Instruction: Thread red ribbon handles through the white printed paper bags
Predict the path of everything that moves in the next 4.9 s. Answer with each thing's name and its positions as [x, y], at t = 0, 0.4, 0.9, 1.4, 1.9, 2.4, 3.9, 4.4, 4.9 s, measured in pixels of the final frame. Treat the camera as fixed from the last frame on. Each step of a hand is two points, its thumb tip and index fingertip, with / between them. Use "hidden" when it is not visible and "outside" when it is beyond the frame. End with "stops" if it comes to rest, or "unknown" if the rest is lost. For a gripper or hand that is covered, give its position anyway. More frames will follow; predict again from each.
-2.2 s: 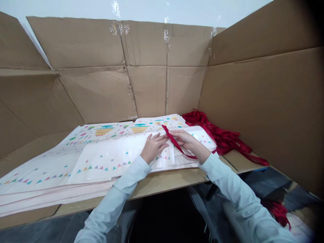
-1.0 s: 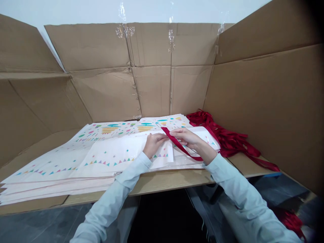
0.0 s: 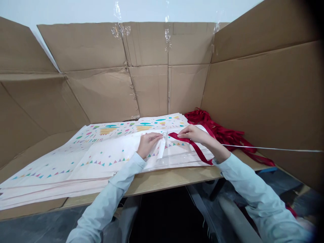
white printed bag: [119, 154] [119, 153] [121, 152] [120, 154] [117, 153] [118, 154] [121, 155] [126, 154] [129, 152]
red ribbon: [195, 146] [196, 146] [190, 146] [181, 147] [192, 152] [181, 143] [199, 144] [194, 142] [199, 141]
thin metal threading rod: [243, 146] [241, 143] [215, 135] [208, 130] [194, 136] [204, 133] hidden hidden hidden
left hand: [162, 137]/[163, 137] [162, 137]/[163, 137] [165, 140]/[166, 137] [163, 152]/[164, 141] [166, 152]/[167, 141] [167, 153]/[169, 141] [167, 152]/[169, 143] [143, 137]/[147, 133] [84, 150]/[86, 149]
right hand: [176, 136]/[185, 140] [177, 139]/[187, 141] [171, 141]/[175, 143] [167, 135]/[164, 135] [201, 133]/[200, 132] [185, 136]/[185, 139] [167, 135]/[165, 137] [175, 145]/[173, 140] [179, 145]/[182, 136]

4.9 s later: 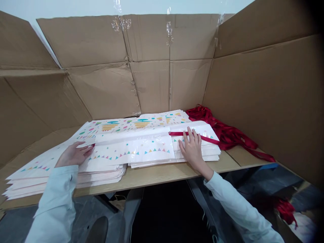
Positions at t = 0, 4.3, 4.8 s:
white printed bag: [132, 147] [151, 145] [157, 139]
red ribbon: [200, 137] [67, 148] [102, 117]
thin metal threading rod: hidden [99, 109] [167, 66]
left hand: [88, 145]/[89, 144] [46, 114]/[45, 110] [84, 87]/[80, 84]
right hand: [180, 141]/[183, 132] [161, 152]/[164, 135] [141, 137]/[137, 137]

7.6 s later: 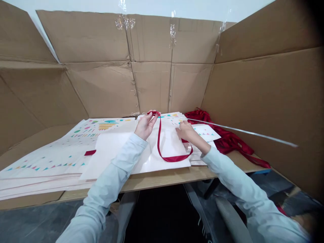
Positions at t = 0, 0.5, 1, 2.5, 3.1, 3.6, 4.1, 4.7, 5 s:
white printed bag: [139, 153] [133, 152] [133, 152] [133, 152] [132, 152] [129, 149] [127, 149] [125, 150] [125, 148]
red ribbon: [162, 155] [169, 157] [167, 163] [172, 162] [187, 164] [175, 158] [179, 154] [177, 155] [170, 158]
thin metal threading rod: [220, 126] [165, 114] [167, 116] [229, 147] [237, 170] [223, 163] [198, 152] [197, 154] [173, 135]
left hand: [152, 114]/[151, 112] [163, 115]/[163, 112] [165, 119]/[164, 117] [169, 120]/[170, 120] [175, 144]/[177, 137] [171, 140]/[173, 137] [171, 137]/[172, 136] [169, 136]/[171, 136] [167, 135]/[169, 134]
right hand: [177, 129]/[178, 129] [165, 115]/[166, 115] [168, 116]/[169, 119] [171, 123]/[176, 122] [182, 138]/[184, 136] [174, 135]/[176, 132] [173, 132]/[174, 130] [171, 132]/[174, 129] [170, 137]/[171, 133]

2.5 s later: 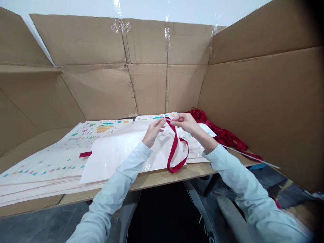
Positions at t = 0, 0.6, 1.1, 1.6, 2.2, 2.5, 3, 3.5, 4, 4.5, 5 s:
white printed bag: [132, 151] [131, 153] [128, 150] [126, 150] [125, 151] [124, 149] [123, 149] [122, 149] [121, 149] [118, 150] [118, 150]
red ribbon: [170, 161] [184, 162] [173, 157] [176, 153] [175, 154] [168, 157] [166, 157] [169, 158] [172, 161] [174, 167] [175, 173]
thin metal threading rod: [223, 144] [231, 165] [218, 159] [195, 150] [194, 152] [171, 135] [172, 135] [170, 135] [176, 133] [233, 146] [234, 145]
left hand: [166, 120]/[167, 121] [173, 143]/[175, 137] [169, 139]/[171, 137] [169, 136]/[170, 136] [167, 136]/[169, 135] [165, 135]/[167, 134] [164, 135]/[166, 136] [163, 136]/[165, 136] [163, 138]/[162, 139] stops
right hand: [169, 124]/[173, 122] [179, 137]/[181, 135] [172, 135]/[174, 132] [170, 132]/[172, 130] [169, 132]/[171, 129] [167, 137]/[169, 133] [167, 136]/[168, 132] [168, 139]/[168, 135] [173, 135]/[175, 132] [174, 138]/[175, 137] [175, 142]/[177, 142]

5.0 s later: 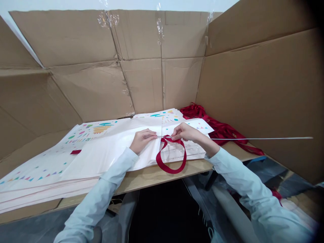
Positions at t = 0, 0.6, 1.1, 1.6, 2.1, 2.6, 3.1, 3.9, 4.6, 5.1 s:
white printed bag: [112, 151] [113, 152] [114, 151] [115, 151] [117, 151] [117, 150] [117, 149] [120, 150] stops
red ribbon: [172, 171] [173, 171] [174, 169] [174, 161] [172, 153] [168, 156] [168, 154] [180, 164] [173, 158] [174, 156]
thin metal threading rod: [233, 139] [229, 138] [227, 134] [177, 127] [216, 156] [213, 143] [228, 146] [215, 119] [196, 120] [199, 124]
left hand: [158, 137]/[158, 137] [158, 137]/[158, 137] [158, 138]/[157, 139] [159, 138]/[158, 139] [163, 134]/[163, 133] [161, 130]/[161, 129] [160, 131]/[163, 131] [164, 134]/[165, 133] [164, 143]/[165, 137] [166, 145]/[170, 137]
right hand: [172, 140]/[174, 139] [172, 141]/[173, 141] [175, 140]/[174, 139] [173, 130]/[173, 128] [161, 128]/[164, 127] [161, 130]/[162, 127] [168, 129]/[170, 127] [171, 136]/[171, 136] [169, 132]/[167, 130] [180, 129]/[179, 132]

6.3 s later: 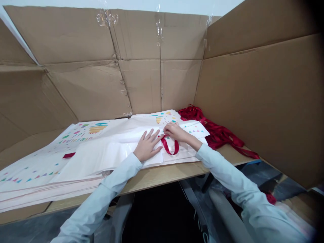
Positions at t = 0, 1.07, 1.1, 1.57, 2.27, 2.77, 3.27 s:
white printed bag: [114, 151] [117, 151] [118, 151] [140, 148] [140, 146] stops
red ribbon: [171, 150] [174, 134] [175, 134] [194, 130] [185, 131] stops
thin metal threading rod: [185, 126] [178, 129] [178, 128] [200, 124] [185, 127] hidden hidden
left hand: [162, 147]/[164, 136] [156, 144]/[155, 133] [157, 144]/[156, 133] [178, 139]/[175, 129] [180, 139]/[177, 128] [163, 139]/[162, 130] [159, 138]/[160, 130]
right hand: [166, 130]/[166, 133] [189, 131]/[188, 124] [191, 129]/[191, 123] [219, 119]/[218, 115] [186, 128]/[185, 128] [181, 133]/[182, 130] [174, 137]/[178, 128]

